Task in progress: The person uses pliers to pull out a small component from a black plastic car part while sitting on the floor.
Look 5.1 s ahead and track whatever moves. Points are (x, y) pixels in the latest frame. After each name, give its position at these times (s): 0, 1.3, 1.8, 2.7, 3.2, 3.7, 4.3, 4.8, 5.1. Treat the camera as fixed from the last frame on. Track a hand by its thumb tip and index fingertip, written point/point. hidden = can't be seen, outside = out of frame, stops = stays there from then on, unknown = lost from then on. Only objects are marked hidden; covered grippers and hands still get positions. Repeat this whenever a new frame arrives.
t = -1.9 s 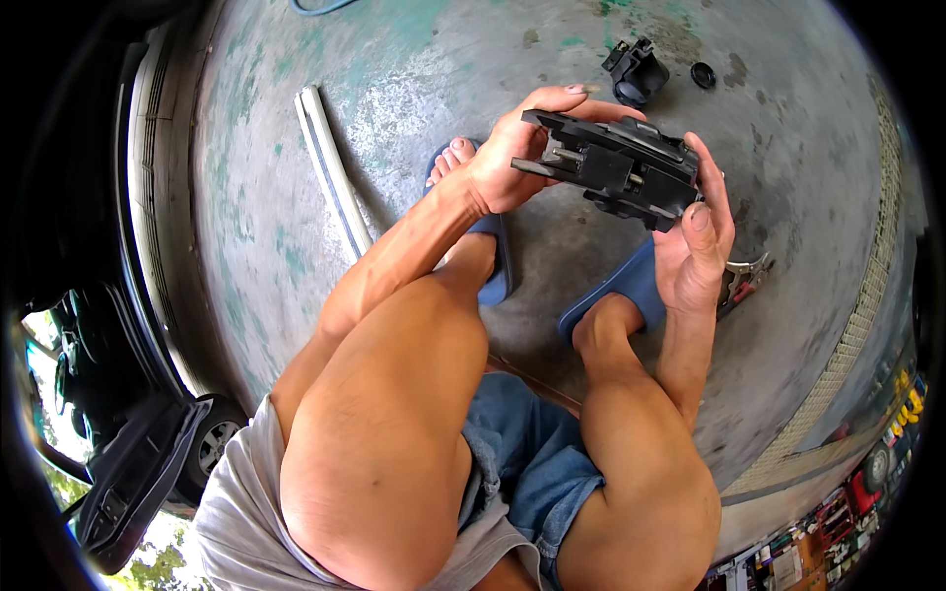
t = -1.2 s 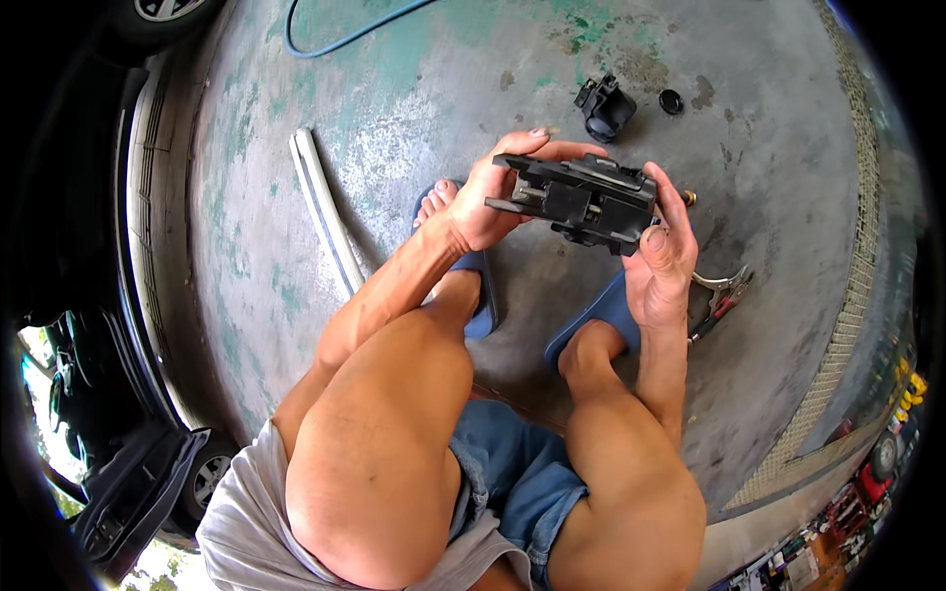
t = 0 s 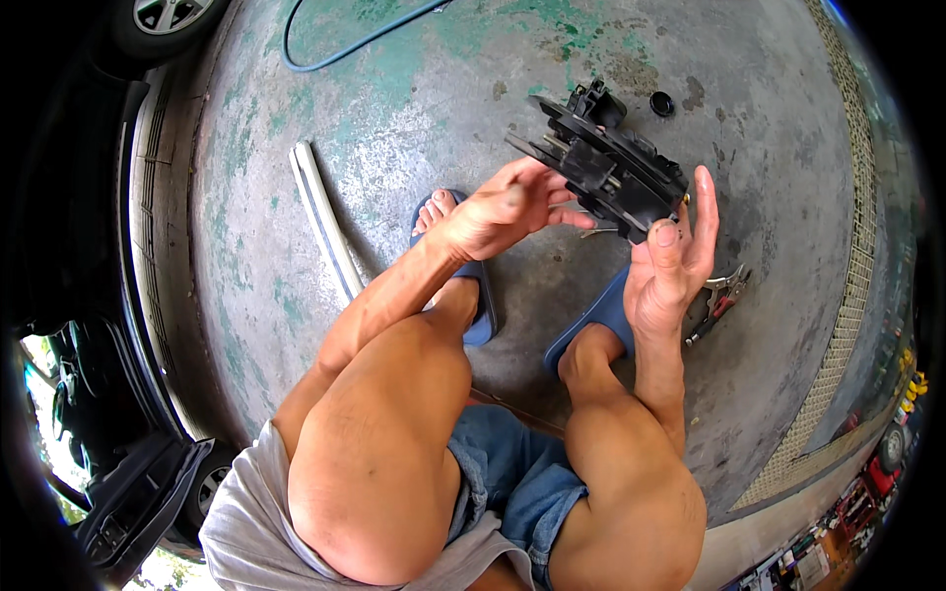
black plastic car mirror mount: (609, 165) (531, 141) (508, 132) (509, 117) (504, 115) (474, 105) (481, 107) (485, 124) (506, 144)
locking pliers with red and black handle: (723, 298) (723, 298) (728, 289) (776, 318) (749, 321) (721, 261) (613, 245) (598, 246) (598, 248)
left hand: (508, 200)/(591, 164) (498, 145)/(530, 103) (453, 121)/(514, 89) (466, 104)/(510, 82) (494, 115)/(515, 79) (487, 113)/(467, 63) (512, 128)/(471, 60) (541, 160)/(475, 64) (553, 199)/(495, 80)
right hand: (665, 227)/(697, 170) (594, 219)/(640, 156) (722, 284)/(754, 289) (757, 334)/(776, 310) (746, 354)/(759, 248) (734, 318)/(696, 188) (634, 279)/(585, 210) (584, 294)/(557, 236) (581, 299)/(559, 236)

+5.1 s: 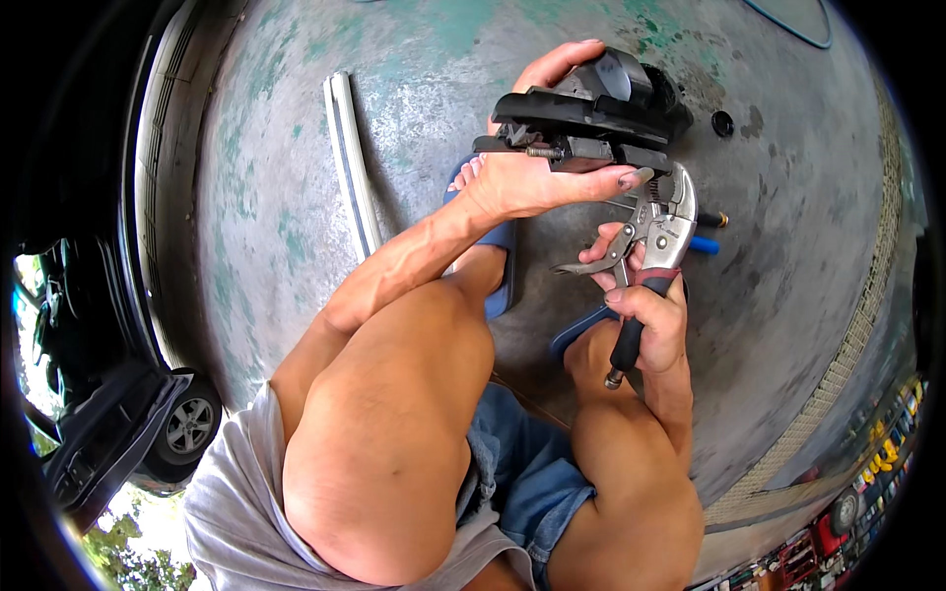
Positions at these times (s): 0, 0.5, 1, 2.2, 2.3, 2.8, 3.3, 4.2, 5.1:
black plastic car mirror mount: (591, 121) (594, 137) (585, 140) (581, 137) (580, 138) (582, 136) (578, 143) hidden hidden
locking pliers with red and black handle: (653, 251) (650, 254) (650, 253) (645, 252) (643, 252) (638, 236) (640, 245) (648, 257) (645, 257)
left hand: (628, 192)/(593, 54) (627, 207)/(602, 64) (610, 208)/(568, 59) (605, 208)/(571, 62) (604, 203)/(567, 61) (606, 193)/(578, 70) (607, 192)/(572, 83) unknown
right hand: (624, 297)/(610, 227) (622, 299)/(602, 230) (612, 296)/(602, 233) (614, 302)/(598, 234) (614, 300)/(597, 235) (606, 264)/(605, 219) (608, 274)/(599, 226) (612, 301)/(595, 236) (612, 309)/(597, 239)

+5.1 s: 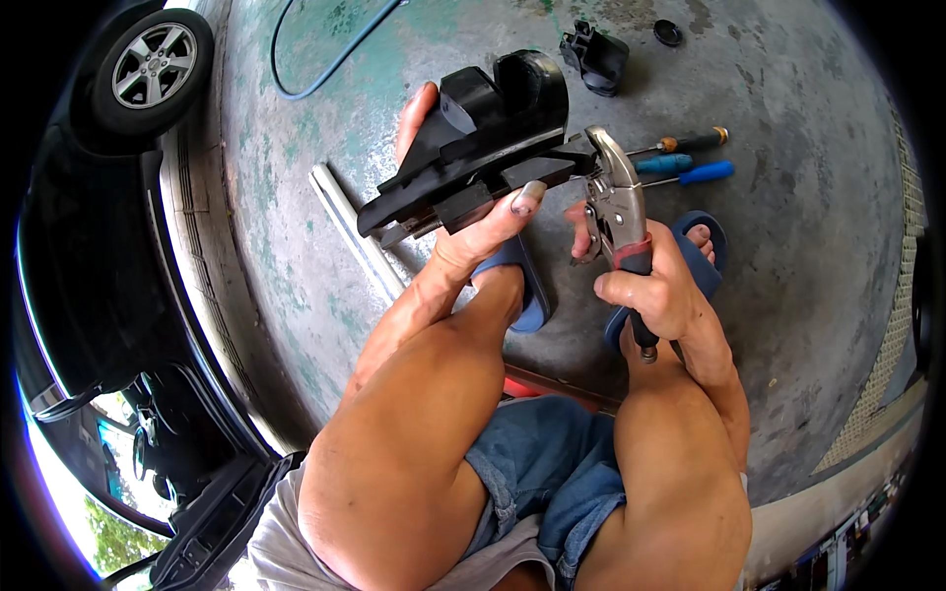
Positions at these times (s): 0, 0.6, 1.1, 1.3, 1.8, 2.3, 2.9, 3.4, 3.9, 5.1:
black plastic car mirror mount: hidden (511, 140) (522, 139) (528, 131) (529, 130) (518, 120) (502, 118) (497, 118) (489, 116) (558, 168)
locking pliers with red and black handle: (621, 222) (634, 220) (640, 220) (638, 217) (642, 217) (637, 213) (632, 218) (627, 209) (580, 217) (563, 262)
right hand: (611, 291)/(575, 224) (614, 277)/(581, 219) (618, 278)/(583, 217) (619, 274)/(585, 213) (622, 269)/(589, 209) (623, 268)/(587, 205) (620, 272)/(585, 208) (603, 245)/(596, 210) (564, 232)/(596, 201) (636, 137)/(576, 142)

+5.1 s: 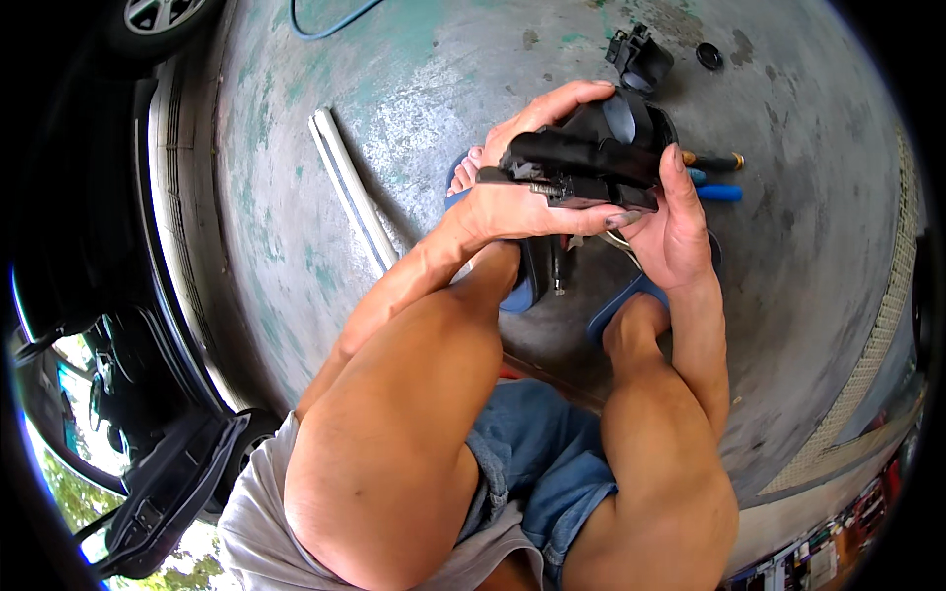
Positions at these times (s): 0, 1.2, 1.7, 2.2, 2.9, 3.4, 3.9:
black plastic car mirror mount: (594, 157) (602, 187) (603, 186) (611, 182) (609, 181) (589, 160) (560, 132)
left hand: (611, 221)/(597, 87) (633, 183)/(633, 133) (620, 169)/(639, 152) (616, 174)/(634, 146) (609, 179)/(626, 146) (573, 148)/(606, 129) (516, 105)/(589, 108)
right hand: (676, 146)/(613, 135) (647, 194)/(645, 127) (643, 201)/(652, 132) (630, 206)/(653, 129) (615, 206)/(645, 137) (606, 185)/(635, 122) (571, 253)/(586, 202)

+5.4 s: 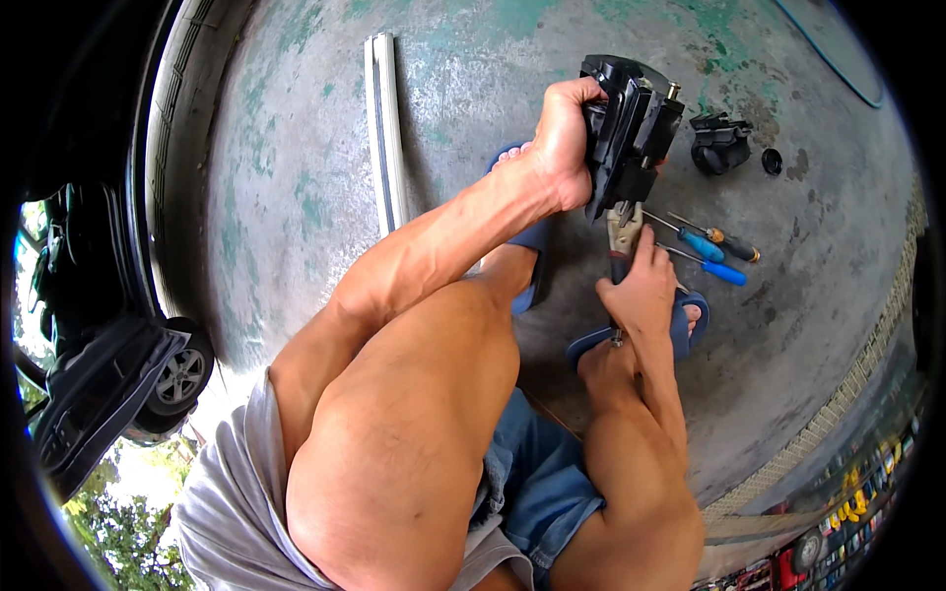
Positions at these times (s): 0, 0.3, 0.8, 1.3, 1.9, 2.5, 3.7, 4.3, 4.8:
black plastic car mirror mount: (628, 127) (621, 120) (648, 133) (700, 132) (759, 125) (757, 139) (754, 154) stops
locking pliers with red and black handle: (624, 251) (745, 287) (729, 308) (717, 308) (751, 291) (744, 288) (729, 282) (720, 292) (722, 290)
left hand: (591, 85)/(656, 111) (596, 76)/(660, 103) (631, 101)/(666, 108) (683, 115)/(713, 93) (739, 119)/(774, 81) (735, 131)/(771, 89) (744, 145)/(777, 106) (741, 155)/(774, 116) (748, 149)/(775, 107)
right hand: (611, 279)/(651, 223) (739, 308)/(743, 248) (743, 361)/(714, 267) (724, 409)/(666, 287) (740, 404)/(708, 261) (731, 401)/(702, 259) (717, 364)/(680, 253) (695, 361)/(670, 272) (710, 382)/(672, 292)

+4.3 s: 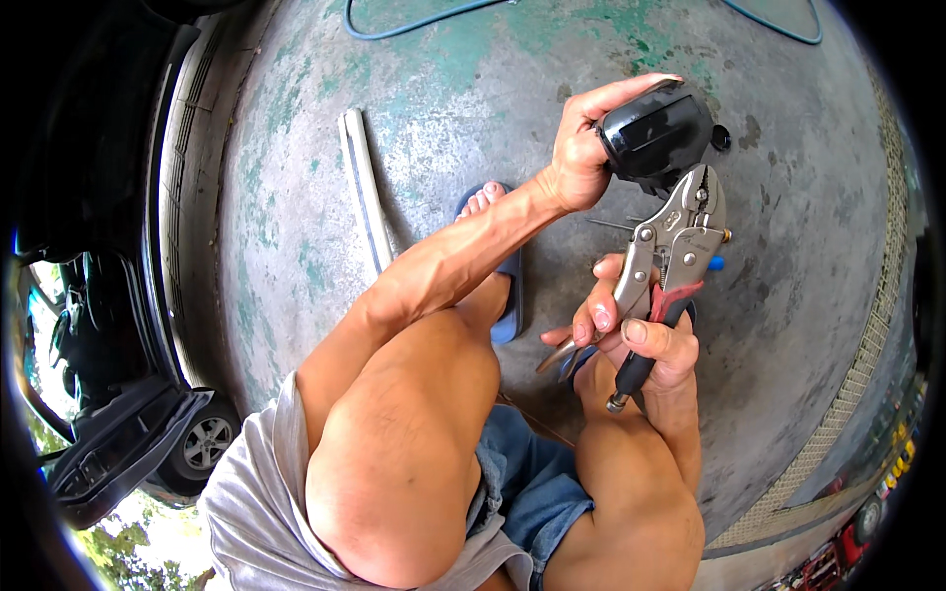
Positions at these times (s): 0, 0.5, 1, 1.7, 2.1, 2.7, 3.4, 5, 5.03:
black plastic car mirror mount: (656, 134) (653, 128) (652, 129) (650, 136) (652, 138) (638, 134) (599, 135) (604, 142) (604, 142)
locking pliers with red and black handle: (671, 269) (670, 265) (670, 268) (664, 273) (666, 275) (650, 270) (632, 268) (628, 277) (628, 277)
left hand: (636, 131)/(667, 83) (639, 121)/(665, 74) (636, 124)/(665, 75) (637, 124)/(666, 86) (633, 123)/(669, 85) (621, 118)/(655, 85) (572, 133)/(608, 83) (573, 140)/(625, 111) (575, 139)/(625, 110)
right hand: (638, 331)/(597, 256) (660, 348)/(599, 273) (660, 341)/(605, 269) (650, 331)/(605, 283) (650, 338)/(603, 291) (630, 321)/(589, 290) (594, 351)/(591, 334) (601, 358)/(591, 356) (601, 359)/(592, 356)

